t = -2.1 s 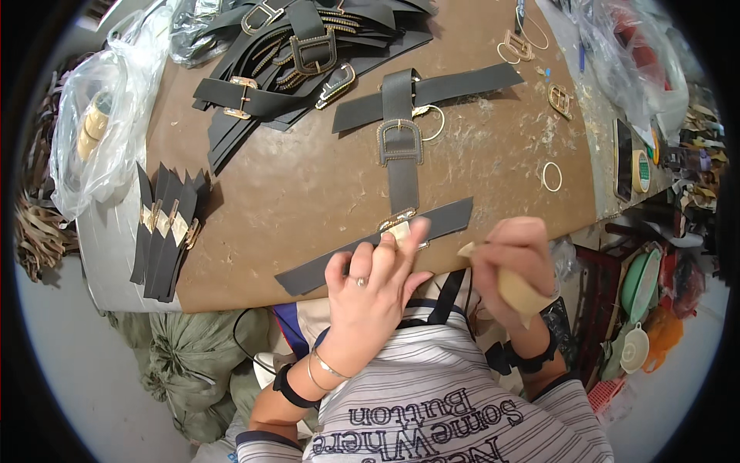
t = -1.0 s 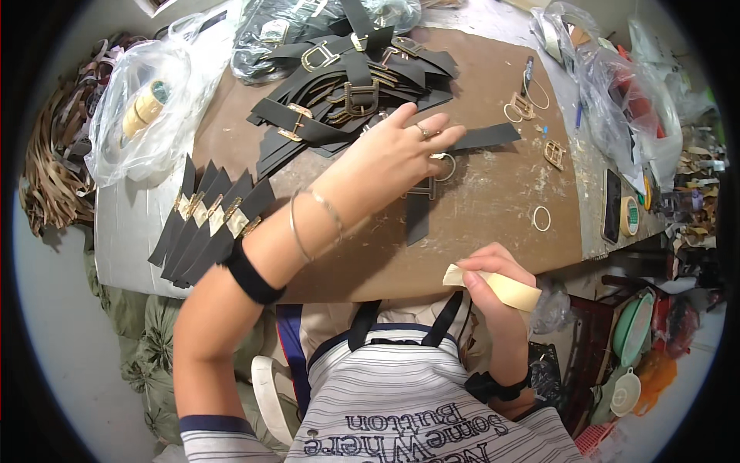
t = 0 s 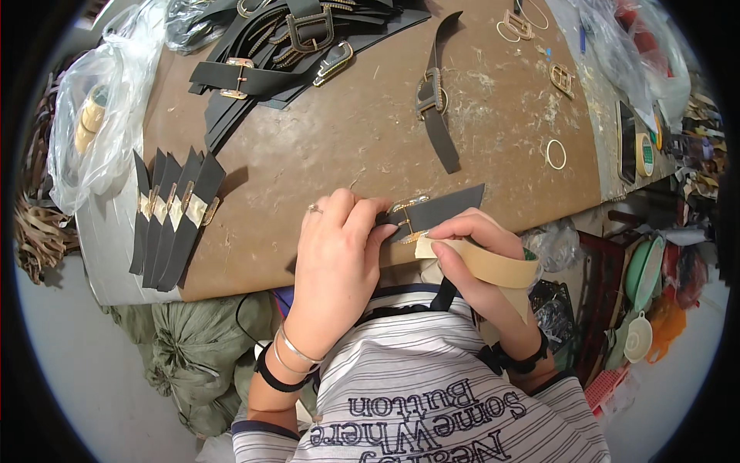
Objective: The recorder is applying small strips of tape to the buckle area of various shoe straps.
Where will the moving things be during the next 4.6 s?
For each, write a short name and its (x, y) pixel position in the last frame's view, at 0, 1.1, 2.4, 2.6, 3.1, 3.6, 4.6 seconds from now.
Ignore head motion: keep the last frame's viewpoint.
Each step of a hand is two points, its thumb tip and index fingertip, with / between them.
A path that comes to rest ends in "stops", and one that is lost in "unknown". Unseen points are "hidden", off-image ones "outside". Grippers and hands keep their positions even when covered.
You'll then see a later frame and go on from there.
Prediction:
roll of beige tape: (502, 265) (477, 221) (521, 288) (554, 193) (507, 244) (513, 256) (454, 210)
black strap with buckle: (410, 219) (399, 216) (413, 211) (417, 211) (243, 217) (164, 196) (164, 196)
black strap with buckle: (431, 95) (431, 95) (431, 95) (431, 95) (414, 176) (376, 187) (375, 188)
left hand: (383, 230)/(383, 204) (392, 270)/(406, 255) (416, 248)/(425, 205) (431, 255)/(445, 201) (242, 232)/(219, 218) (299, 238)/(296, 209) (371, 248)/(380, 221)
right hand: (440, 247)/(437, 237) (411, 215)/(410, 206) (471, 249)/(473, 246) (487, 154)/(516, 143) (454, 205)/(453, 205) (452, 244)/(449, 245) (394, 185)/(388, 152)

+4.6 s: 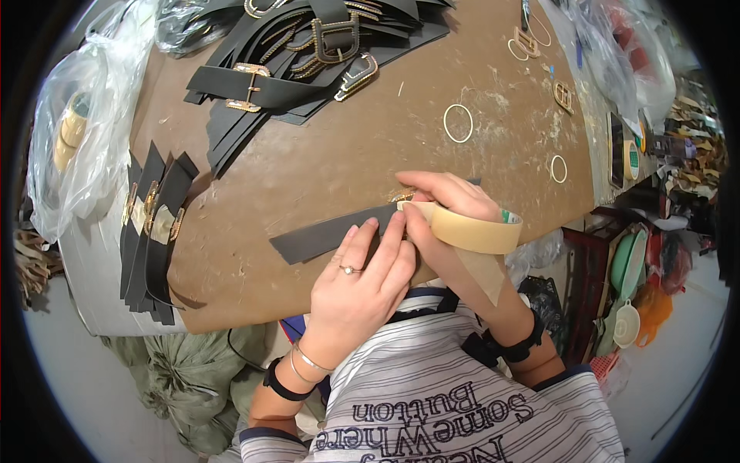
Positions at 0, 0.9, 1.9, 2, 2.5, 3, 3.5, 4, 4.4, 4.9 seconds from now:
roll of beige tape: (476, 229) (472, 223) (498, 225) (497, 225) (520, 275) (540, 260) (510, 263) (520, 249) (531, 243) (602, 301)
black strap with buckle: (400, 211) (398, 214) (411, 208) (410, 207) (411, 206) (239, 222) (146, 197) (144, 209) stops
pile of black buckled straps: (314, 49) (314, 49) (314, 49) (314, 49) (314, 49) (314, 49) (314, 49) (361, 19) (369, 41) (353, 68)
left hand: (392, 268)/(404, 242) (387, 265)/(399, 251) (418, 234)/(422, 202) (418, 229)/(420, 203) (425, 202)/(401, 192) (254, 232)/(224, 214) (169, 189)/(133, 158) (384, 77)/(348, 15) (365, 3)/outside (407, 196)/(450, 142)
right hand: (417, 206)/(412, 173) (415, 212)/(408, 156) (442, 210)/(448, 194) (441, 210)/(447, 194) (460, 246)/(467, 232) (493, 226)/(501, 222) (449, 241)/(454, 239) (465, 238)/(472, 233) (475, 230)/(484, 226) (553, 301)/(553, 298)

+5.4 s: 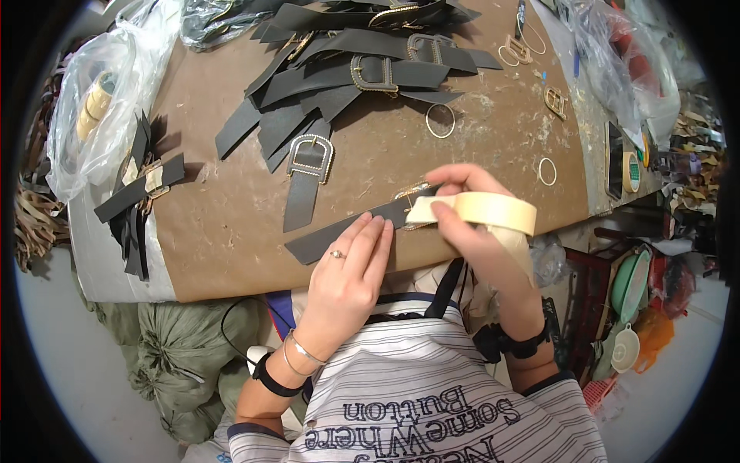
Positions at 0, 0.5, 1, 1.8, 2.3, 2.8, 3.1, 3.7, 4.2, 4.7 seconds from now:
roll of beige tape: (496, 212) (500, 201) (484, 210) (483, 254) (500, 263) (483, 209) (473, 220) (486, 220) (481, 235) (505, 280)
black strap with buckle: (410, 207) (412, 206) (404, 208) (401, 212) (404, 212) (401, 215) (397, 218) (402, 214) stops
left hand: (373, 257)/(386, 225) (398, 233)/(399, 197) (384, 228)/(394, 194) (377, 215)/(380, 204) (374, 226)/(382, 206) (369, 254)/(381, 233) (377, 259)/(386, 246) (402, 260)/(403, 217) (404, 210)/(394, 207) (411, 207)/(393, 196)
right hand: (439, 209)/(429, 187) (442, 202)/(434, 186) (431, 215)/(424, 199) (430, 242)/(429, 227) (439, 256)/(444, 242) (422, 208)/(424, 193) (412, 211)/(416, 197) (433, 209)/(438, 195) (425, 213)/(431, 204) (454, 249)/(457, 241)

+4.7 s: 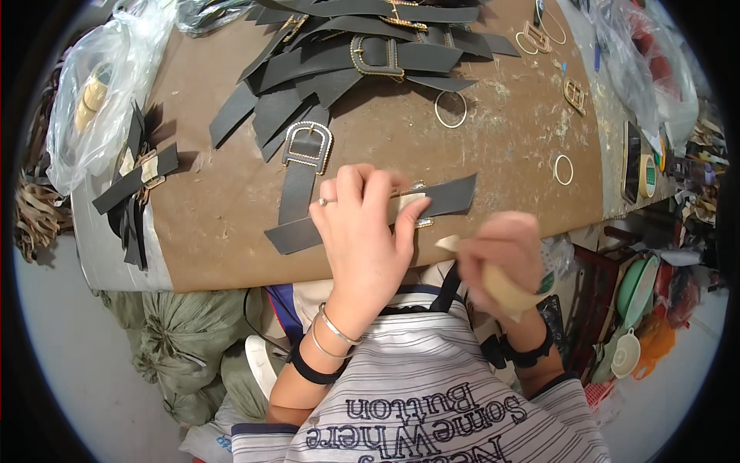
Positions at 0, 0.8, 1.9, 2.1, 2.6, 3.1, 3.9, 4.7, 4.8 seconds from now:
roll of beige tape: (512, 289) (532, 241) (580, 265) (589, 261) (525, 222) (513, 202) (514, 197) (533, 249) (560, 240)
black strap with buckle: (409, 205) (155, 174) (146, 174) stops
black strap with buckle: (306, 147) (306, 147) (478, 241) (449, 200) (430, 198) (420, 204) (431, 200) (434, 199) (428, 199)
left hand: (416, 202)/(398, 191) (176, 167)/(168, 159) (428, 215)/(482, 173) (424, 214)/(458, 179) (401, 210)/(405, 181) (391, 208)/(398, 174) (387, 264)/(417, 232) (424, 197)/(416, 194) (426, 195)/(418, 186)
right hand: (460, 251)/(463, 245) (489, 214)/(490, 212) (549, 239)/(540, 233) (567, 234)/(557, 223) (463, 211)/(452, 183) (441, 196)/(432, 185) (459, 194)/(466, 184) (469, 216)/(484, 212) (499, 212)/(519, 206)

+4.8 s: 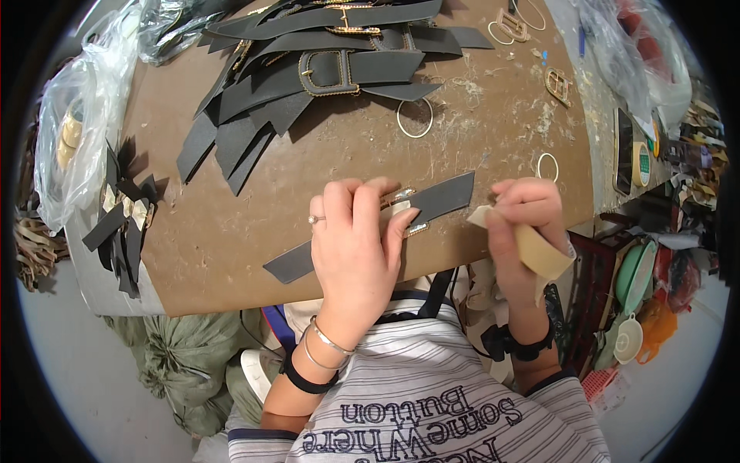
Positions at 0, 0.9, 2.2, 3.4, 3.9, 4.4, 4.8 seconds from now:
roll of beige tape: (542, 251) (528, 272) (510, 287) (475, 242) (481, 233) (483, 238) (473, 262)
black strap with buckle: (400, 213) (126, 208) hidden hidden hidden hidden hidden
black strap with buckle: hidden (311, 240) (399, 216) (389, 227) (392, 226) (396, 223) (402, 224)
left hand: (399, 208)/(389, 200) (294, 242)/(292, 234) (380, 253)/(375, 210) (350, 282)/(368, 270) (368, 277)/(381, 252) (379, 265)/(391, 232) (396, 217)/(387, 220)
right hand: (475, 223)/(495, 218) (469, 254)/(478, 248) (442, 279)/(434, 234) (400, 229)/(398, 190) (408, 245)/(409, 214) (419, 223)/(428, 207) (420, 227)/(421, 215)

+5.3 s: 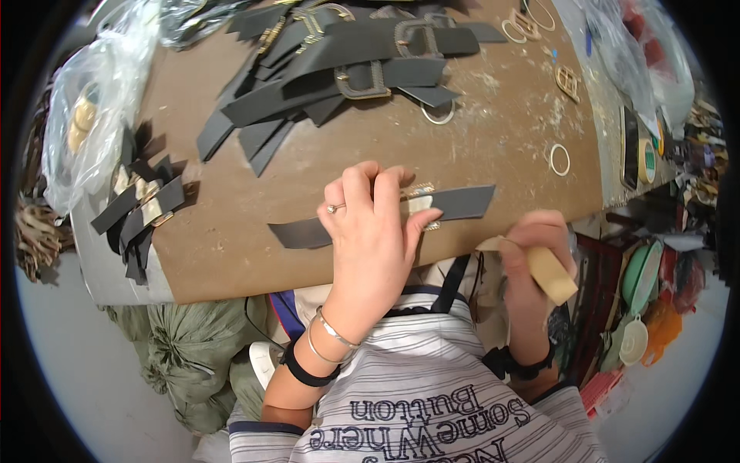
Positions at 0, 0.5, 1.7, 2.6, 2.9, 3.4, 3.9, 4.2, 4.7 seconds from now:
roll of beige tape: (550, 274) (548, 235) (553, 272) (474, 233) (560, 250) (478, 255) (478, 206) (481, 201) (461, 218)
black strap with buckle: (419, 206) (179, 205) stops
black strap with buckle: (416, 41) (416, 41) (406, 215) (393, 214) (384, 205) (385, 216) (384, 214) (383, 213) (378, 222)
left hand: (426, 213)/(404, 178) (209, 209)/(177, 188) (380, 232)/(377, 214) (354, 211)/(352, 208) (332, 235)/(336, 213) (355, 281)/(359, 249) (365, 238)/(366, 220) (367, 233)/(371, 217) (359, 275)/(362, 262)
right hand: (492, 252)/(508, 241) (522, 235)/(513, 197) (489, 266)/(491, 220) (409, 229)/(400, 187) (473, 252)/(483, 172) (406, 244)/(393, 218) (422, 195)/(426, 176) (428, 195)/(436, 170) (388, 211)/(390, 199)

